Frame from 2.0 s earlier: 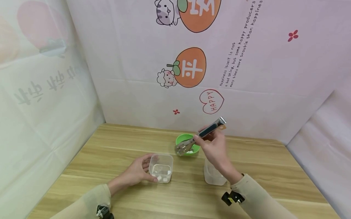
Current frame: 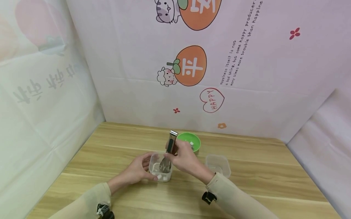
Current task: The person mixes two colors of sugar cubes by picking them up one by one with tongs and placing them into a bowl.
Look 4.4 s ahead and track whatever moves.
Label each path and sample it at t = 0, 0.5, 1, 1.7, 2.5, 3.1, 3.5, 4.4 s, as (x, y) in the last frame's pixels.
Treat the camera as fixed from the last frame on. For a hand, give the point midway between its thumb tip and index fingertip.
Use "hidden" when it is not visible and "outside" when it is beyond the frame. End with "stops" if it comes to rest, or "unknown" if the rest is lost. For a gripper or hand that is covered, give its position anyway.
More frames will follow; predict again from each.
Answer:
metal tongs with dark green grips: (169, 151) (175, 147) (188, 138) (208, 131) (213, 131) (209, 131) (195, 135) (169, 150)
right hand: (169, 153) (175, 146) (189, 137) (211, 128) (216, 128) (210, 130) (194, 136) (169, 152)

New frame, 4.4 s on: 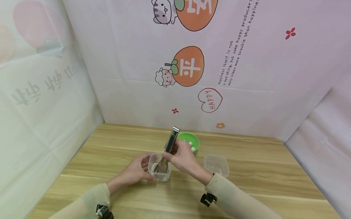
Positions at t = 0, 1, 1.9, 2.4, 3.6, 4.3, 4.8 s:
metal tongs with dark green grips: (167, 150) (169, 149) (173, 147) (186, 138) (210, 129) (197, 131) (171, 145)
right hand: (168, 152) (169, 150) (174, 146) (187, 135) (213, 126) (198, 131) (171, 146)

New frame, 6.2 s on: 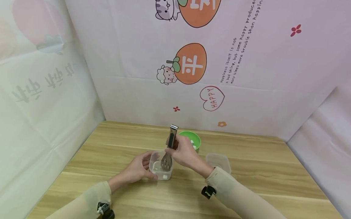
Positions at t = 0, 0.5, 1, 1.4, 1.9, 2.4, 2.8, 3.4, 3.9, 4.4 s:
metal tongs with dark green grips: (169, 148) (180, 139) (197, 132) (209, 128) (214, 129) (216, 127) (205, 129) (174, 147) (168, 151) (170, 149)
right hand: (170, 149) (180, 139) (198, 129) (211, 126) (215, 127) (216, 126) (204, 128) (174, 147) (167, 153) (170, 149)

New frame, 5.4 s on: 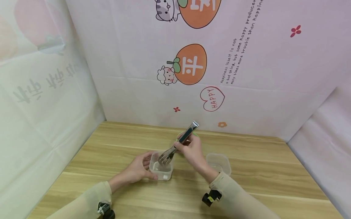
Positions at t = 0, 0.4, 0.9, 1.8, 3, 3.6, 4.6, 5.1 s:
metal tongs with dark green grips: (179, 143) (192, 135) (205, 129) (211, 129) (169, 149) (169, 149) (172, 149) (183, 140)
right hand: (179, 141) (193, 132) (208, 126) (212, 126) (169, 151) (170, 148) (172, 149) (184, 138)

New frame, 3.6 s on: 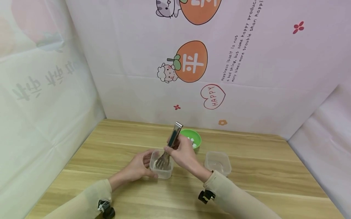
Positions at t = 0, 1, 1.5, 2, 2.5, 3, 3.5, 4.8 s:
metal tongs with dark green grips: (169, 147) (173, 147) (183, 138) (208, 127) (216, 125) (215, 125) (206, 131) (202, 152)
right hand: (170, 146) (173, 146) (184, 136) (208, 125) (217, 122) (215, 124) (207, 129) (203, 151)

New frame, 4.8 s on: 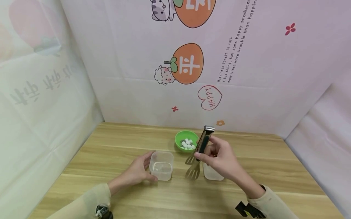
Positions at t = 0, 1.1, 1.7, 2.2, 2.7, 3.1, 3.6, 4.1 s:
metal tongs with dark green grips: (200, 152) (212, 154) (211, 164) (216, 157) (246, 161) (255, 169) (256, 175) hidden
left hand: (159, 164) (154, 143) (160, 144) (160, 146) (155, 149) (154, 152) (154, 154) unknown
right hand: (200, 152) (217, 143) (213, 166) (223, 165) (255, 171) (265, 179) (267, 184) unknown

